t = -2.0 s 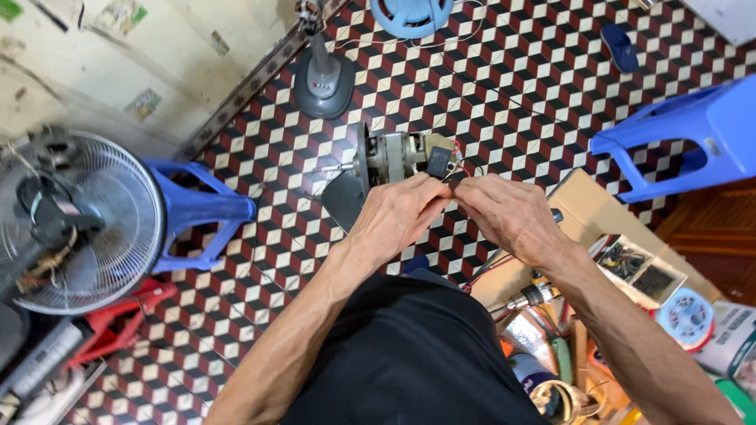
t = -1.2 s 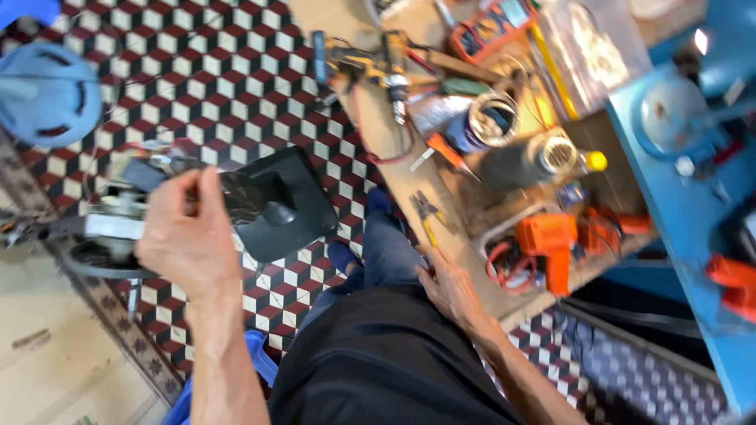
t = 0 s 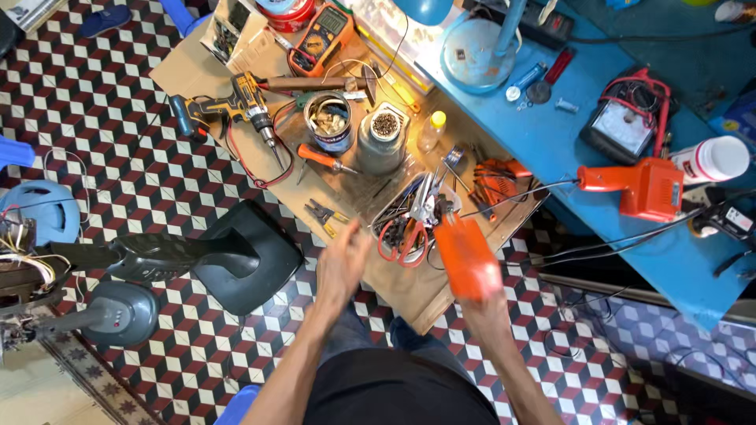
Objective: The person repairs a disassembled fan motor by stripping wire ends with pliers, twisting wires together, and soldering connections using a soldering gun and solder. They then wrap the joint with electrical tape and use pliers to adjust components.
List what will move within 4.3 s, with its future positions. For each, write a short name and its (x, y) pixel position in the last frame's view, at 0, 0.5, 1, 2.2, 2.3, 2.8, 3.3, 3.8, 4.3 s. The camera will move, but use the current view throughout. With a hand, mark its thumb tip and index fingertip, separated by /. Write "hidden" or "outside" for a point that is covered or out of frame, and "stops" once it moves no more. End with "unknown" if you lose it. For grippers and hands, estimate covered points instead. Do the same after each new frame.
orange soldering gun: (468, 257) (514, 296) (438, 320) (77, 364) (46, 360) (10, 335) (43, 301) (31, 304) outside
small round tin of solder and flux: (385, 123) (413, 113) (362, 180) (81, 311) (78, 305) (19, 289) (21, 301) outside (60, 323)
left hand: (370, 241)/(355, 219) (418, 135)/(405, 93) (372, 194)/(358, 155) (24, 347)/(49, 312) (25, 345)/(47, 312) outside outside outside outside/(25, 317)
right hand: (456, 282)/(456, 263) (463, 304)/(468, 298) (432, 296)/(439, 277) (124, 358)/(129, 340) (101, 358)/(107, 340) (65, 346)/(79, 332) (93, 323)/(102, 308) (84, 327)/(98, 315) (7, 295)/(16, 276)

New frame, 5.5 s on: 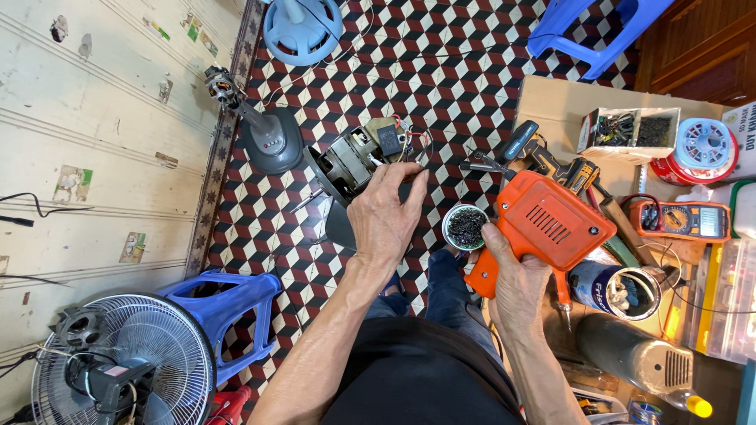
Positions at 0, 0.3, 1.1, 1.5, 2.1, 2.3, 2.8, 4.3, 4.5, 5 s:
orange soldering gun: (549, 222) (549, 221) (554, 223) (551, 223) (532, 223) (533, 225) (538, 214) (552, 215) stops
thin fan motor lead wires: (417, 158) (419, 157) (421, 153) (423, 154) (426, 153) (429, 152) (425, 148) (431, 141) (431, 140) (426, 155)
left hand: (423, 175)/(415, 171) (422, 177)/(418, 168) (421, 173)/(419, 164) (425, 174)/(421, 153) (424, 171)/(422, 158) (425, 171)/(422, 161) (428, 169)/(426, 160) (430, 164)/(427, 158) (430, 165)/(427, 158) (448, 234)/(452, 217)
right hand: (489, 231)/(509, 211) (488, 230)/(507, 211) (491, 232)/(510, 212) (491, 233)/(511, 209) (480, 235)/(482, 223) (481, 236)/(487, 221) (490, 223)/(494, 211) (499, 226)/(508, 213) (497, 226)/(508, 213) (490, 231)/(513, 203)

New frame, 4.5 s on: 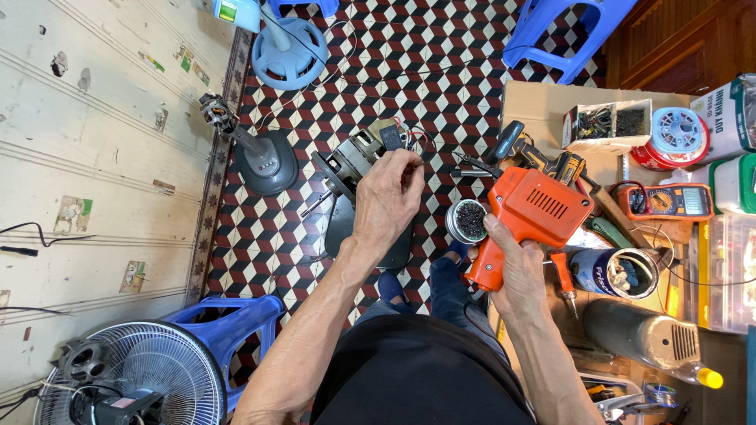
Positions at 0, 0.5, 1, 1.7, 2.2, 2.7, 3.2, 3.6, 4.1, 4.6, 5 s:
orange soldering gun: (537, 209) (538, 211) (544, 243) (523, 242) (530, 251) (531, 255) (528, 258) (523, 261) (525, 259) (520, 259) hidden
small round tin of solder and flux: (469, 220) (460, 225) (425, 193) (421, 188) stops
left hand: (420, 171)/(417, 165) (443, 234)/(445, 218) (420, 198)/(425, 190) (402, 186)/(421, 185) (404, 189)/(420, 190) (402, 189)/(420, 185) stops
right hand: (488, 224)/(497, 211) (482, 228)/(501, 200) (482, 252)/(489, 243) (466, 255)/(469, 253) (487, 275)/(472, 253) (485, 281)/(470, 262) (494, 283)/(477, 266) (488, 287)/(478, 267) (486, 290)/(484, 268) (473, 278)/(517, 245) unknown

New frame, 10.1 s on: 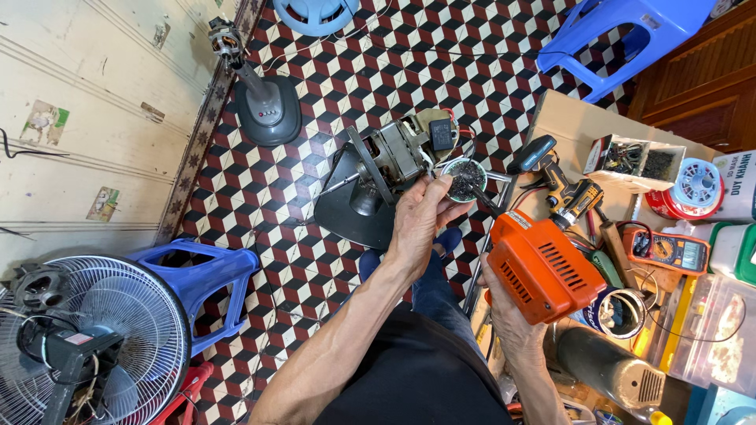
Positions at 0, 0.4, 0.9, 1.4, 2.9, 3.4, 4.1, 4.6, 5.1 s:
orange soldering gun: hidden (550, 274) (609, 321) (548, 328) (612, 337) (601, 312) (587, 190) (565, 173) (579, 178)
small round tin of solder and flux: (464, 179) (463, 181) (473, 191) (467, 236) hidden hidden (566, 348) stops
thin fan motor lead wires: (457, 152) (457, 152) (457, 152) (457, 152) (457, 152) (492, 139) (471, 180) (481, 181) (485, 182)
left hand: (444, 177)/(460, 177) (443, 177)/(458, 177) (463, 191)/(464, 187) (467, 235)/(466, 232) (490, 194)/(492, 180) (516, 150)/(509, 146) (468, 200)/(472, 203) (472, 207)/(474, 207) (475, 206)/(482, 212)

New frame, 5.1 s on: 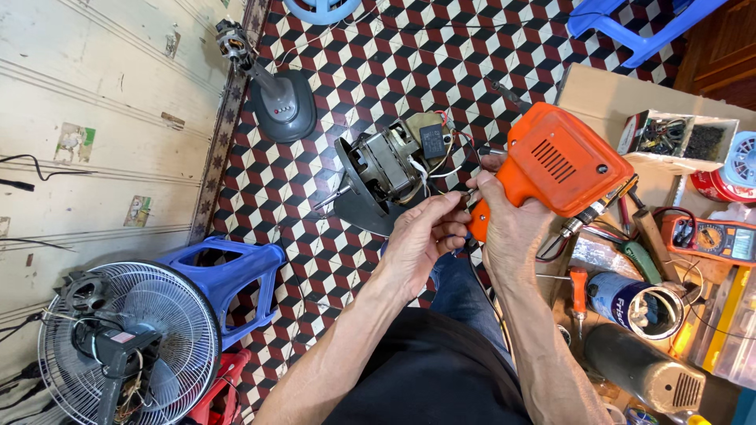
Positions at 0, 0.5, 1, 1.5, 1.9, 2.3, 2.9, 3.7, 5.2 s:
orange soldering gun: (560, 162) (555, 164) (568, 169) (554, 262) (544, 261) stops
thin fan motor lead wires: (458, 172) (455, 173) (458, 170) (453, 158) (455, 160) (460, 161) stops
left hand: (449, 198)/(461, 204) (450, 196)/(457, 201) (446, 194)/(452, 196) (435, 174)/(441, 182) (437, 174)/(442, 183) (440, 175)/(446, 181) stops
right hand: (483, 176)/(497, 159) (477, 178)/(491, 163) (491, 180)/(503, 162) (492, 258)/(505, 241) (484, 261)/(506, 238) (487, 263)/(503, 247) stops

